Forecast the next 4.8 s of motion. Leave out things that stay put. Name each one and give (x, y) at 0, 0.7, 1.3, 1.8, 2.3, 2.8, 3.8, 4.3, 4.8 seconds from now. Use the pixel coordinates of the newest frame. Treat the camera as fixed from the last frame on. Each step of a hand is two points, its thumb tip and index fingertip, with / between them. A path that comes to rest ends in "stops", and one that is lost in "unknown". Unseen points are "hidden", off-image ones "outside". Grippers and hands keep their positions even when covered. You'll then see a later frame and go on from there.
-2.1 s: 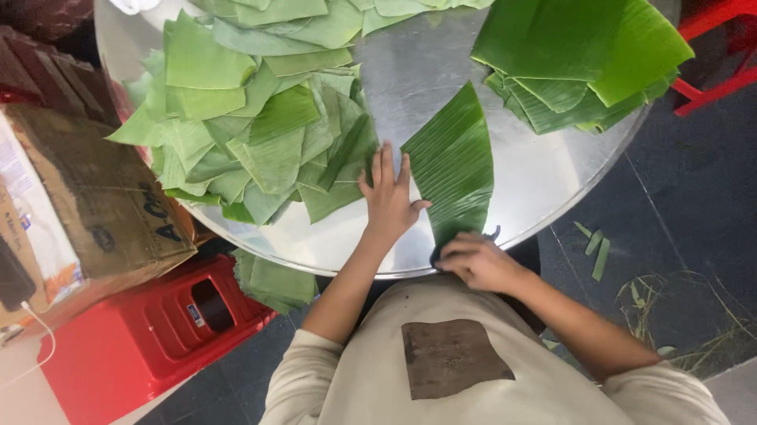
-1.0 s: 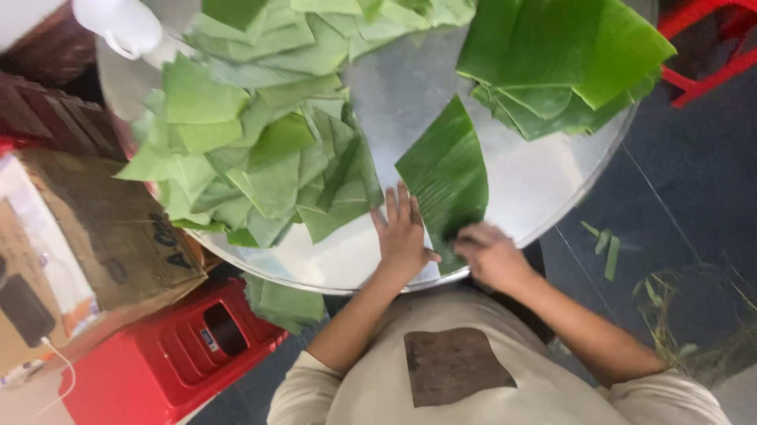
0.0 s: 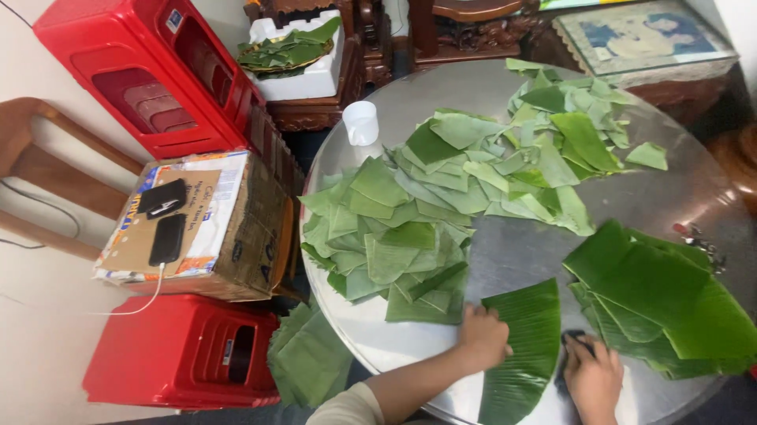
dark wiping cloth: (572, 346) (592, 378) (590, 382) (588, 372) (492, 362) (474, 363) (468, 366) (474, 390) (482, 378)
large pointed banana leaf piece: (523, 346) (572, 354) (614, 285) stops
rectangular ribbed banana leaf piece: (435, 283) (435, 283) (438, 263) (470, 304) (508, 360) (506, 364) (507, 358) (504, 348) (505, 348)
left hand: (511, 353)/(493, 344) (548, 344)/(555, 335) (461, 285)/(458, 271) (474, 342)/(477, 340) (473, 387)/(482, 382) (460, 382)/(460, 328) (461, 391)/(461, 329) (467, 384)/(459, 328) (466, 386)/(458, 327)
right hand: (572, 348)/(567, 335) (589, 378)/(587, 370) (591, 374)/(591, 367) (589, 364)/(589, 357) (491, 361)/(490, 354) (465, 366)/(463, 364) (464, 374)/(459, 370) (470, 372)/(468, 369) (473, 380)/(471, 375)

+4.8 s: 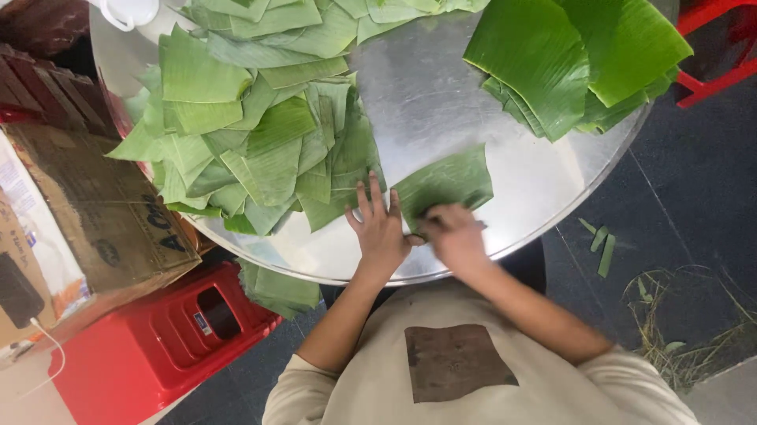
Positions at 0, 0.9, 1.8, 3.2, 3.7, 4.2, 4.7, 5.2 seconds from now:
dark wiping cloth: (435, 224) (461, 208) (423, 201) (442, 172) (551, 204) (419, 187) (414, 207) (459, 233)
left hand: (423, 244)/(392, 194) (423, 243)/(392, 192) (423, 247)/(394, 196) (420, 246)/(389, 196) (425, 243)/(434, 232) (394, 194)/(390, 190) (388, 203)/(391, 196) (400, 210)/(389, 193)
right hand: (427, 231)/(424, 228) (455, 218)/(448, 212) (420, 195)/(412, 189) (435, 185)/(430, 179) (580, 180)/(557, 177) (413, 193)/(407, 186) (399, 208)/(397, 201) (437, 255)/(426, 240)

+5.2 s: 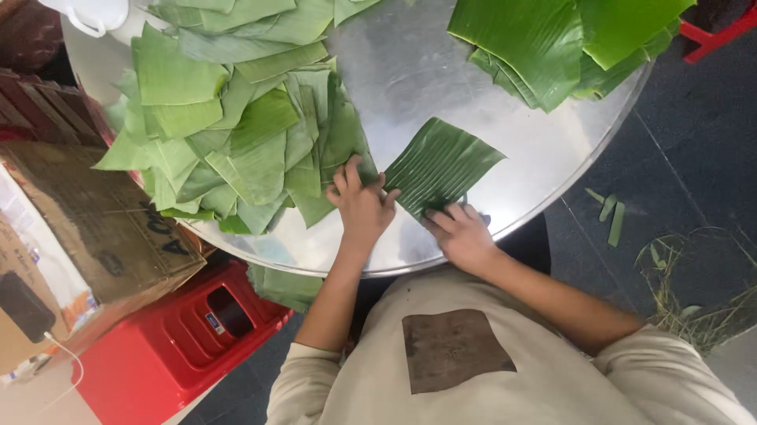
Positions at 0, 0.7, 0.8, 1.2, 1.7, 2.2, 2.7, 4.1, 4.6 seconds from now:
dark wiping cloth: (459, 215) (456, 201) (451, 219) (438, 211) (524, 185) (525, 188) (549, 182) (404, 167) (399, 167)
rectangular ribbed banana leaf piece: (442, 168) (442, 166) (442, 167) (439, 167) (468, 167) (523, 36) stops
tapered banana leaf piece: hidden hidden hidden hidden hidden (340, 129) (446, 168) (439, 148) (438, 147)
left hand: (396, 196)/(384, 179) (404, 200)/(381, 179) (404, 200)/(381, 179) (405, 200)/(383, 178) (436, 174)/(443, 168) (383, 144)/(367, 124) (443, 224)/(443, 219) (419, 207)/(395, 173) (422, 206)/(392, 186)
right hand: (438, 239)/(425, 224) (453, 218)/(452, 214) (439, 239)/(432, 229) (436, 226)/(435, 225) (524, 184)/(520, 173) (524, 183)/(528, 167) (539, 169)/(544, 162) (393, 163)/(383, 156) (393, 165)/(384, 167)

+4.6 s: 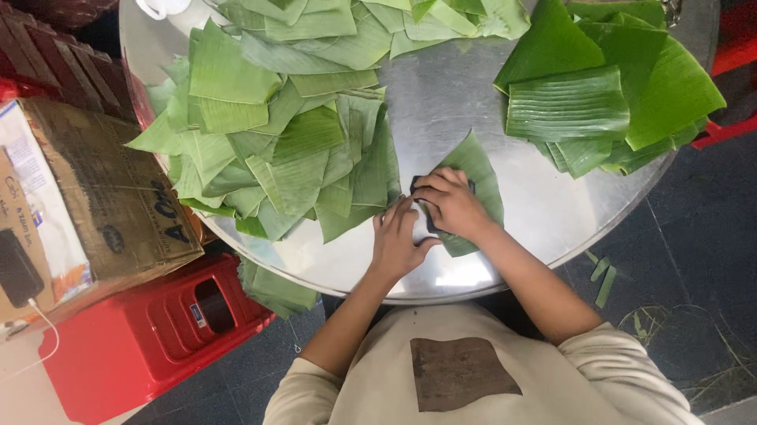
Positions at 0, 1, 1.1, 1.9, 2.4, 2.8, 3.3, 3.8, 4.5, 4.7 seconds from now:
dark wiping cloth: (428, 201) (484, 161) (473, 159) (463, 249) (437, 213) (455, 200) (445, 232) (450, 199) (546, 227) (591, 244)
tapered banana leaf piece: (468, 189) (463, 201) (464, 201) (466, 190) (468, 187) (461, 192) (465, 192) (469, 204) (470, 194) (516, 177)
left hand: (442, 242)/(417, 217) (441, 246)/(425, 207) (441, 245)/(424, 206) (442, 231)/(424, 194) (443, 249)/(412, 194) (451, 262)/(421, 197) (442, 255)/(421, 197) (445, 262)/(424, 201) (440, 192)/(432, 183) (465, 205)/(467, 206)
right hand: (422, 198)/(414, 199) (486, 153)/(475, 154) (469, 160)/(463, 165) (457, 257)/(446, 260) (431, 228)/(426, 212) (446, 202)/(444, 199) (437, 245)/(433, 236) (446, 203)/(436, 195) (562, 211)/(558, 197) (606, 227)/(598, 206)

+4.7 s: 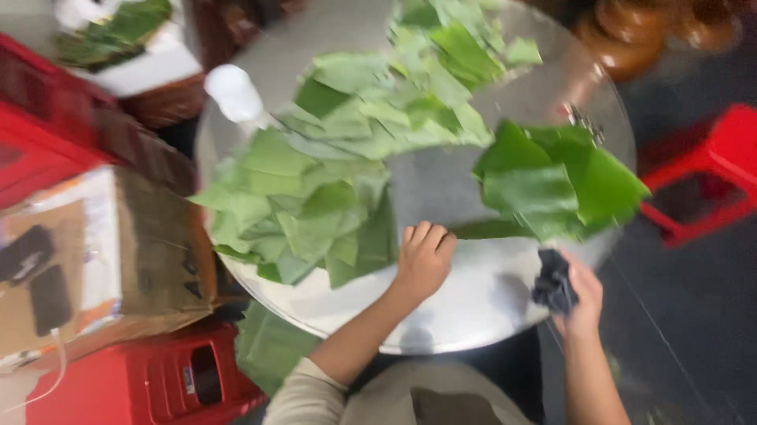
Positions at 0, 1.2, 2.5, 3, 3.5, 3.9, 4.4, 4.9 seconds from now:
dark wiping cloth: (552, 283) (439, 225) (516, 302) (517, 299) (512, 294) (461, 288) (439, 256) (441, 253)
tapered banana leaf piece: (487, 229) (436, 255) (484, 164) (520, 159) stops
small square banana leaf piece: hidden hidden hidden hidden (432, 238) (468, 268) (470, 269) (466, 276)
left hand: (446, 246)/(448, 246) (429, 316)/(427, 293) (482, 207)/(476, 203) (430, 210)/(425, 203) (434, 289)/(437, 283) (445, 317)/(441, 301) (442, 316)/(440, 301) (436, 278)/(433, 257)
right hand: (561, 267)/(554, 252) (432, 221)/(434, 221) (520, 296)/(517, 291) (518, 295)/(517, 292) (515, 284)/(515, 283) (458, 291)/(453, 288) (438, 253)/(434, 251) (438, 253)/(437, 254)

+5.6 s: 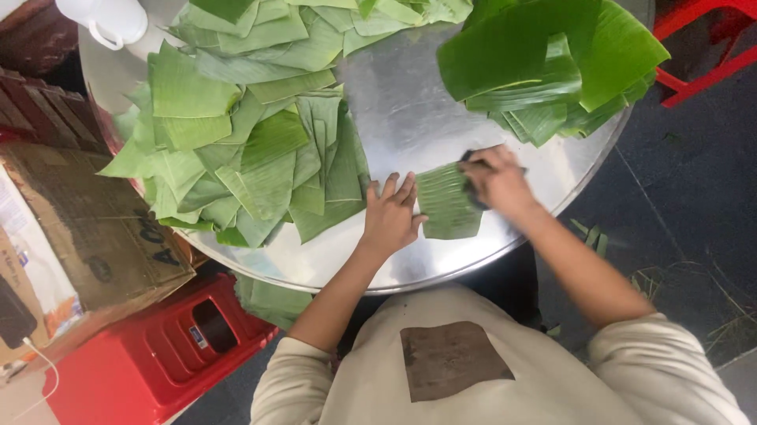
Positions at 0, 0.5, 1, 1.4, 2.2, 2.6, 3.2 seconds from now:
dark wiping cloth: (475, 177) (451, 232) (458, 234) (458, 241) (508, 222) (434, 202) (444, 198)
small square banana leaf piece: (450, 201) (455, 193) (455, 194) (456, 194) (440, 192) (457, 204) (458, 179)
left hand: (425, 219)/(415, 187) (428, 239)/(414, 187) (428, 238)/(413, 187) (427, 239)/(414, 187) (428, 243)/(414, 187) (448, 243)/(419, 190) (437, 218)/(416, 187)
right hand: (461, 174)/(461, 171) (435, 236)/(432, 236) (445, 249)/(443, 243) (441, 247)/(441, 246) (497, 228)/(493, 223) (426, 209)/(426, 206) (432, 205)/(433, 204)

